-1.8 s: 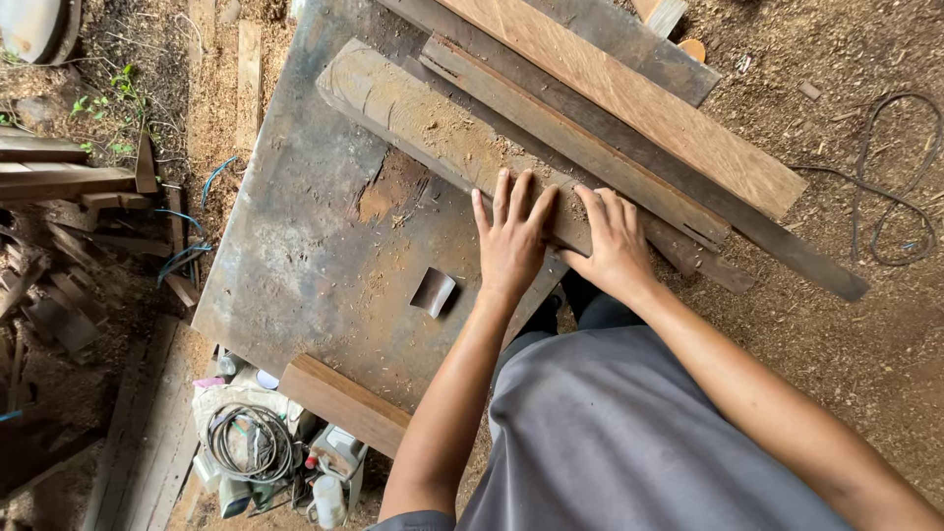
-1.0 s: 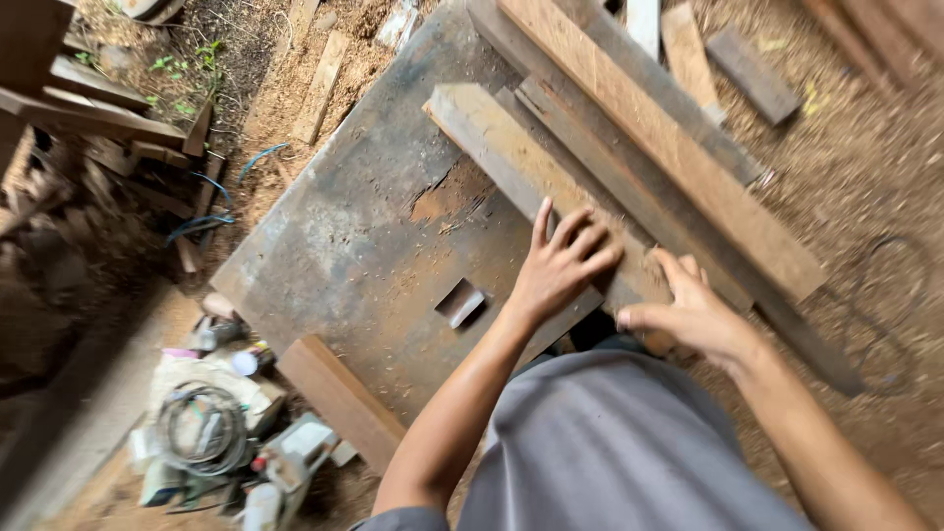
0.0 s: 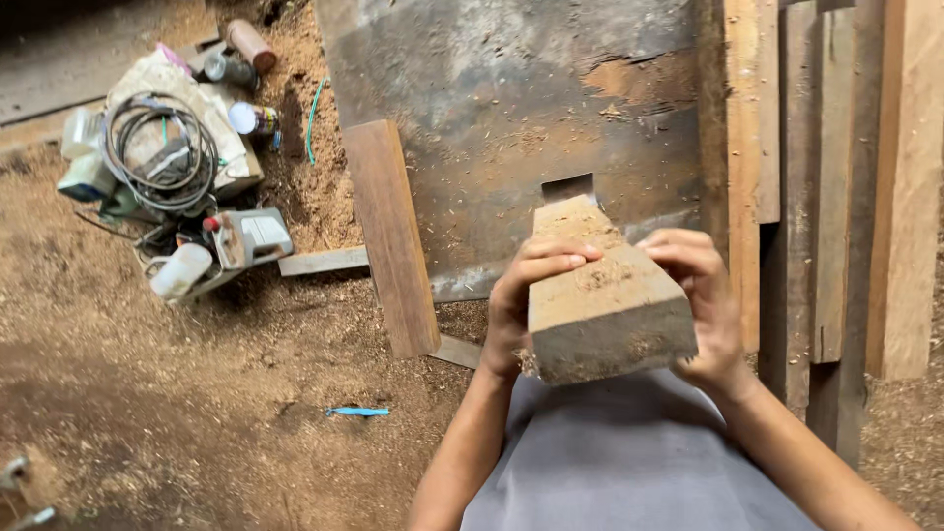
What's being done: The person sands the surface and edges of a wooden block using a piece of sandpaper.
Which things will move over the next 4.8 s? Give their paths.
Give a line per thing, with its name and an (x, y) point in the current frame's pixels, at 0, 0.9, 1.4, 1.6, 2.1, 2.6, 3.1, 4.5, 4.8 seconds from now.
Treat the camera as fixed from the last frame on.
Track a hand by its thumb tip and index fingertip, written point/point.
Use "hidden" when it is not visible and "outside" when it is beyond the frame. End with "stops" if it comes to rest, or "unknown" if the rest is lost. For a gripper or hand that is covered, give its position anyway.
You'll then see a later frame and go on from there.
long wooden block: (602, 288) (575, 284) (584, 311) (558, 348) (508, 316) (526, 288) (535, 300) (488, 343) (509, 326)
curled piece of sandpaper: (569, 189) (579, 197) (651, 218) (742, 310) (601, 312) (530, 291) (542, 299) (568, 278) (568, 296)
left hand: (595, 330)/(577, 263) (567, 326)/(572, 274) (594, 350)/(569, 277) (535, 355)/(543, 281) (455, 299)/(471, 265) (482, 267)/(475, 232) (490, 269)/(490, 244) (455, 316)/(462, 297) (469, 300)/(473, 279)
right hand: (627, 347)/(653, 252) (587, 211)/(581, 178) (648, 243)/(657, 216) (714, 321)/(744, 303) (597, 311)/(605, 317) (592, 334)/(554, 297) (540, 320)/(553, 223) (566, 270)/(564, 254) (565, 297)/(559, 280)

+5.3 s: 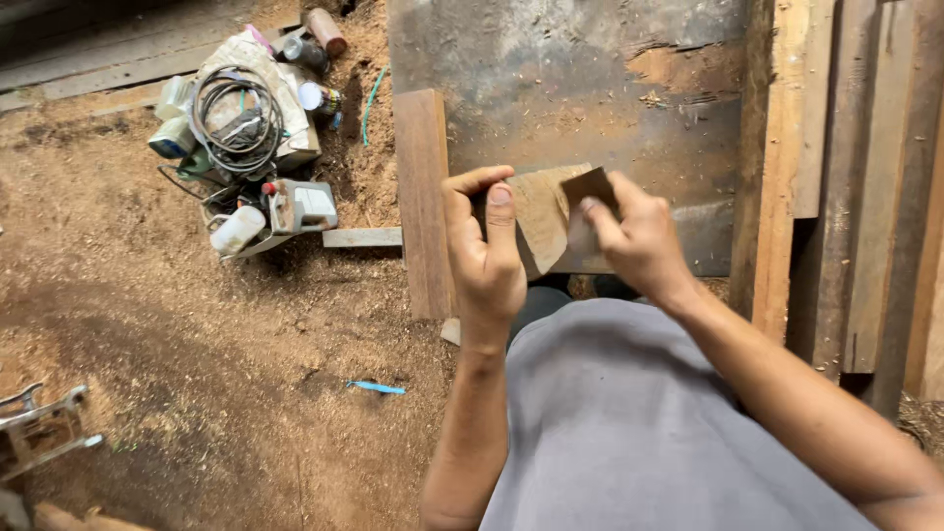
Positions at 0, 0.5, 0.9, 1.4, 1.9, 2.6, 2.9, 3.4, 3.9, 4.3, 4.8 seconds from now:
long wooden block: (537, 217) (540, 201) (542, 194) (542, 193) (555, 190) (549, 180) (551, 180) (551, 165) (541, 191) (536, 219) (525, 232)
curled piece of sandpaper: (587, 198) (575, 180) (577, 161) (585, 174) (588, 170) (587, 165) (597, 167) (596, 166) (582, 174) (554, 189) (565, 196)
left hand: (496, 183)/(499, 170) (500, 170)/(502, 157) (511, 163)/(511, 149) (506, 165)/(508, 150) (523, 162)/(524, 147) (504, 162)/(508, 146) (508, 161)/(512, 145) (509, 151)/(512, 139) (507, 161)/(508, 146) (507, 176)/(507, 159) (490, 192)/(499, 176)
right hand: (586, 194)/(582, 180) (575, 187)/(582, 180) (574, 157)/(578, 152) (584, 171)/(592, 171) (591, 164)/(595, 162) (588, 170)/(598, 167) (600, 163)/(606, 163) (601, 169)/(604, 165) (584, 161)/(584, 159) (569, 184)/(563, 166) (562, 192)/(556, 180)

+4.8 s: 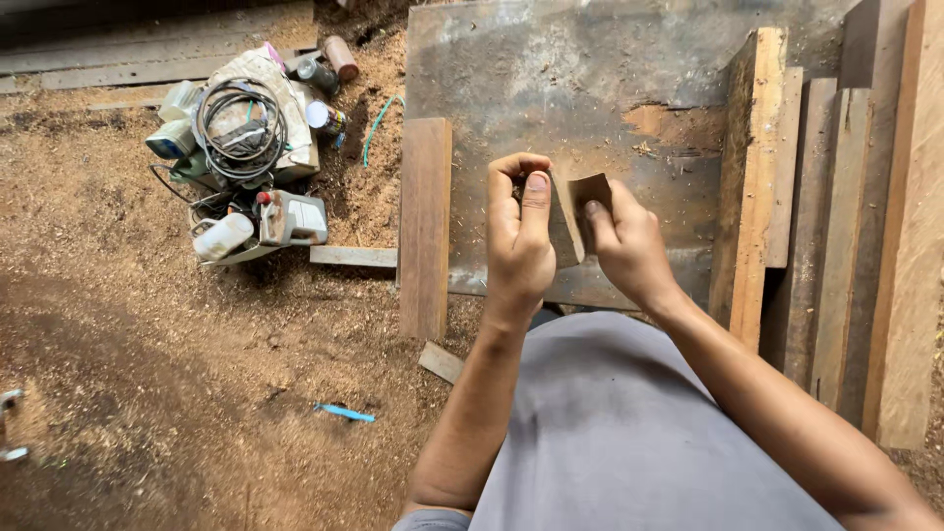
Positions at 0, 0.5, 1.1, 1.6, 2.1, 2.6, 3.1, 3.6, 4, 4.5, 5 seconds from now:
long wooden block: (562, 217) (546, 222) (520, 230) (517, 231) (524, 225) (532, 226) (546, 213) (553, 247) (550, 253) (542, 258) (552, 261)
curled piece of sandpaper: (590, 201) (586, 202) (561, 217) (543, 228) (535, 236) (534, 229) (520, 223) (577, 230) (566, 238) (561, 233) (585, 235)
left hand: (537, 177)/(545, 168) (511, 183)/(521, 173) (491, 186)/(509, 173) (487, 188)/(497, 180) (482, 193)/(492, 185) (483, 192)/(496, 186) (488, 194)/(501, 186) (532, 210)/(545, 201) (531, 211)/(544, 201) (527, 223)/(539, 213) (537, 228)/(546, 222)
right hand: (588, 196)/(583, 187) (587, 197)/(588, 197) (564, 229)/(556, 213) (547, 229)/(532, 209) (542, 253)/(525, 220) (545, 249)/(534, 229) (530, 236)/(523, 229) (583, 259)/(575, 244) (576, 262)/(568, 248) (581, 260)/(577, 199) (583, 258)/(574, 197)

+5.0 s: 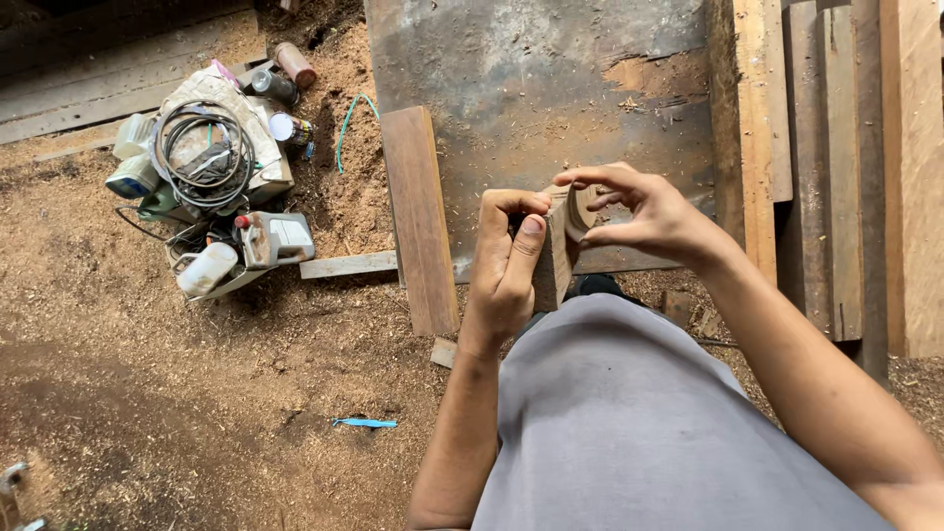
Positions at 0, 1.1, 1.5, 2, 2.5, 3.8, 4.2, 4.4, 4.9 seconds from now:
long wooden block: (555, 248) (553, 243) (559, 242) (560, 242) (553, 235) (545, 212) (545, 215) stops
curled piece of sandpaper: (580, 215) (574, 212) (581, 214) (580, 229) (577, 235) (571, 229) (566, 242) (561, 258) (577, 239)
left hand: (534, 216)/(541, 208) (533, 214)/(540, 206) (536, 213)/(543, 205) (546, 209)/(548, 201) (542, 215)/(543, 206) (510, 214)/(514, 203) stops
right hand: (581, 240)/(561, 178) (582, 230)/(564, 173) (580, 243)/(564, 178) (596, 252)/(580, 197) (594, 260)/(578, 204) (576, 240)/(564, 213) (577, 260)/(565, 233) (576, 277)/(565, 247) (581, 251)/(570, 224)

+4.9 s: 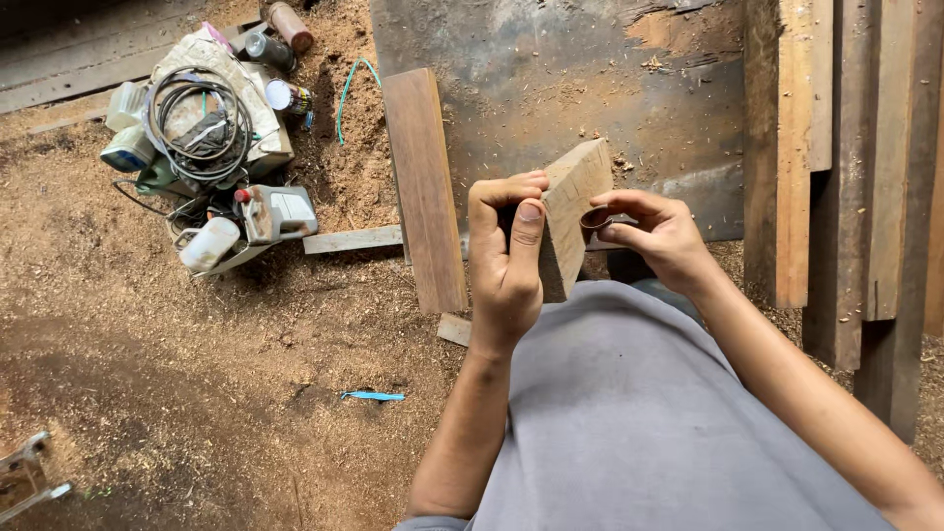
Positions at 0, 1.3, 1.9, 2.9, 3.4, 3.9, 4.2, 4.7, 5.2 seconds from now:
long wooden block: (568, 211) (557, 192) (558, 189) (588, 167) (571, 176) (569, 178) (570, 177) (563, 179) (559, 176)
curled piece of sandpaper: (596, 221) (626, 199) (613, 199) (619, 200) (605, 203) (609, 204) (604, 206) (588, 210) (586, 205)
left hand: (530, 203)/(533, 195) (497, 182)/(505, 168) (503, 180)/(500, 157) (542, 153)/(558, 146) (527, 159)/(542, 151) (527, 162)/(539, 154) (522, 165)/(535, 155) (510, 165)/(521, 155) (513, 167)/(527, 158)
right hand: (600, 235)/(587, 205) (605, 212)/(609, 190) (613, 214)/(611, 162) (600, 214)/(622, 166) (596, 231)/(589, 170) (615, 230)/(594, 164) (595, 241)/(593, 160) (576, 245)/(582, 166) (586, 235)/(587, 162)

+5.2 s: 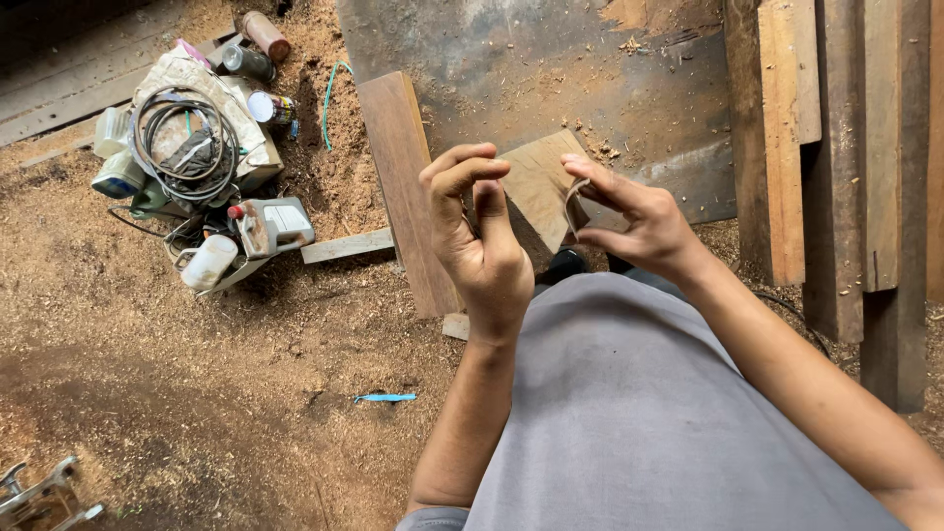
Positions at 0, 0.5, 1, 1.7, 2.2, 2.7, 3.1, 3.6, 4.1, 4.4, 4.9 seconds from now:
long wooden block: (537, 189) (543, 200) (542, 198) (535, 205) (525, 215) (523, 226) (531, 199) (556, 144) (561, 143) (562, 160) (555, 215)
curled piece of sandpaper: (575, 207) (583, 203) (588, 196) (592, 189) (584, 200) (586, 201) (609, 187) (618, 190) (614, 162) (597, 197) (604, 195)
left hand: (489, 181)/(502, 173) (501, 180)/(512, 173) (497, 183)/(508, 175) (489, 187)/(498, 178) (483, 190)/(494, 183) (482, 205)/(492, 195) (495, 186)/(504, 172) (501, 152)/(510, 141) (488, 143)/(493, 127) (508, 132)/(519, 115) (520, 149)/(539, 136)
right hand: (578, 237)/(574, 162) (574, 229)/(566, 168) (603, 227)/(590, 198) (581, 236)/(570, 160) (578, 225)/(568, 161) (583, 235)/(576, 185) (617, 227)/(616, 173) (624, 212)/(632, 177) (610, 176)/(625, 171) (581, 215)/(595, 198) (574, 229)/(581, 204)

